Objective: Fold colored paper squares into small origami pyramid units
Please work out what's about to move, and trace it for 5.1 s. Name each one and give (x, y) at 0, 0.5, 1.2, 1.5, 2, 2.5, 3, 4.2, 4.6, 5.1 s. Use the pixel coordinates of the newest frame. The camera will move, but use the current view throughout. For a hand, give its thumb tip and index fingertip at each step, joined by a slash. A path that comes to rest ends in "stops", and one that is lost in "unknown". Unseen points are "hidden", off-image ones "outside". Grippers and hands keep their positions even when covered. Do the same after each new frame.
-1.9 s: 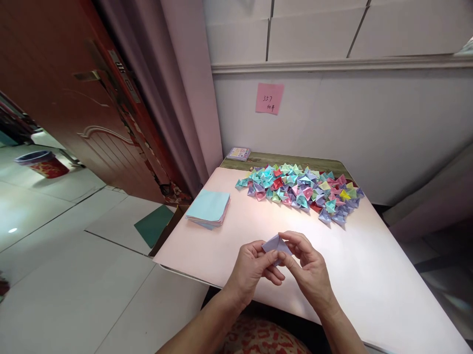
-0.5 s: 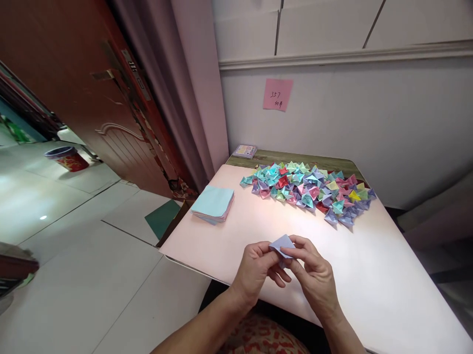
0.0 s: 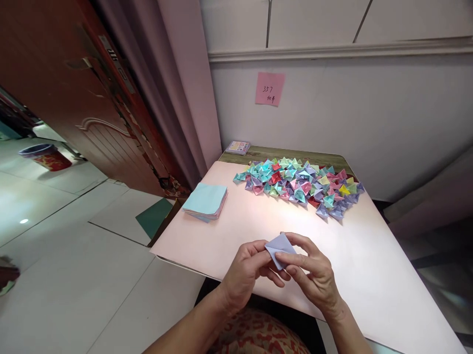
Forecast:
lavender origami paper: (280, 250) (275, 247) (272, 244) (275, 245) (276, 243) (277, 243) (281, 249) (276, 247) (277, 253) (274, 257)
left hand: (279, 251)/(290, 259) (276, 245)/(280, 255) (271, 242)/(277, 253) (274, 244)/(278, 251) (277, 250)/(275, 249) (276, 245)/(270, 231) (273, 244)/(271, 240) (277, 245)/(278, 254) (282, 251)/(277, 251) (281, 254)/(273, 238)
right hand: (290, 265)/(278, 255) (286, 251)/(283, 244) (283, 248)/(280, 248) (286, 246)/(283, 247) (285, 251)/(287, 253) (284, 248)/(290, 239) (287, 244)/(285, 247) (286, 247)/(279, 243) (282, 252)/(285, 256) (278, 253)/(277, 259)

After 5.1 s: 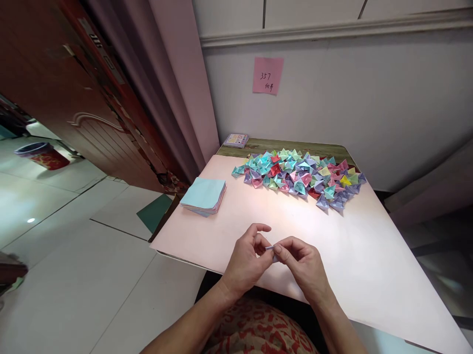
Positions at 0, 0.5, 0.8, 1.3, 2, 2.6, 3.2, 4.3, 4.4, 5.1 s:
lavender origami paper: (272, 251) (270, 248) (269, 253) (277, 248) (275, 254) (274, 257) (273, 248) (273, 253) (274, 255) (265, 238)
left hand: (279, 247)/(271, 232) (272, 236)/(268, 243) (272, 237)/(262, 237) (274, 254)/(275, 248) (278, 251)/(274, 256) (277, 250)/(273, 241) (277, 257)/(275, 241) (275, 254)/(277, 256) (274, 256)/(275, 261) (261, 242)/(254, 219)
right hand: (276, 247)/(275, 252) (275, 250)/(276, 257) (276, 258)/(273, 247) (283, 256)/(281, 250) (279, 254)/(281, 255) (277, 251)/(281, 251) (276, 256)/(275, 244) (282, 254)/(275, 253) (283, 256)/(275, 257) (296, 241)/(294, 235)

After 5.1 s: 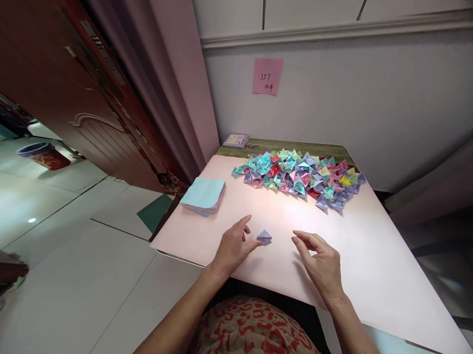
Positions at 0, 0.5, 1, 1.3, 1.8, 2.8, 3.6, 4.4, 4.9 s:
lavender origami paper: (264, 237) (264, 242) (265, 246) (265, 243) (268, 244) (270, 248) (270, 250) (270, 252) hidden
left hand: (260, 241)/(254, 218) (259, 241)/(263, 236) (253, 244)/(260, 239) (261, 244)/(270, 243) (257, 239)/(262, 241) (258, 247)/(266, 250) (267, 250)/(263, 252) (264, 253)/(267, 249) (272, 248)/(272, 250)
right hand: (295, 240)/(293, 234) (291, 243)/(287, 243) (281, 247)/(278, 246) (267, 248)/(267, 250) (281, 247)/(279, 251) (281, 255)/(273, 254) (276, 250)/(274, 254) (276, 252)/(276, 256) (279, 253)/(278, 255)

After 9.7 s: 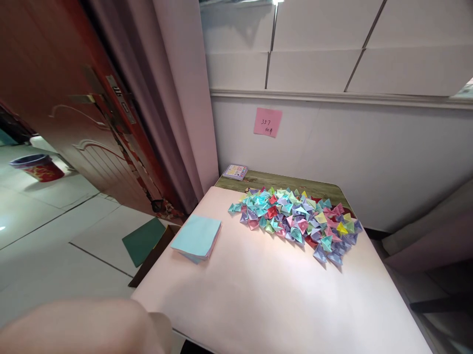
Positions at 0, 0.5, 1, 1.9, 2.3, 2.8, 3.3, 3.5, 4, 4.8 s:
light blue paper square: (197, 236) (197, 236) (197, 236) (195, 232) (194, 231) (256, 259) (262, 266) (266, 266) (263, 266) (260, 250)

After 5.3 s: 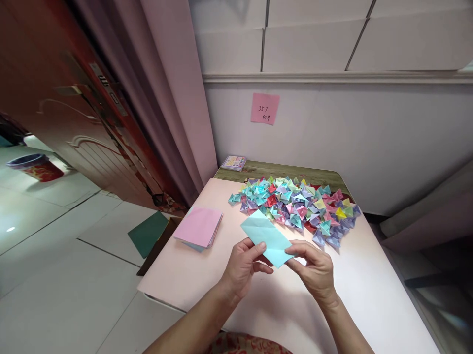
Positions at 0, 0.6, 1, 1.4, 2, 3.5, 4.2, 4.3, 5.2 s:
light blue paper square: (267, 238) (267, 237) (271, 248) (271, 254) (282, 264) (271, 245) (276, 247) (277, 247) (268, 239)
left hand: (269, 243)/(271, 245) (276, 251)/(275, 248) (261, 236)/(265, 241) (264, 238)/(264, 243) (279, 259)/(276, 261) (266, 244)/(264, 249) (269, 246)/(271, 251) (269, 246)/(272, 253) (270, 250)/(274, 259)
right hand: (286, 257)/(287, 253) (282, 247)/(283, 234) (279, 252)/(279, 258) (274, 256)/(275, 261) (273, 251)/(273, 253) (271, 262)/(279, 238) (275, 264)/(272, 251) (277, 265)/(272, 253) (281, 248)/(280, 239)

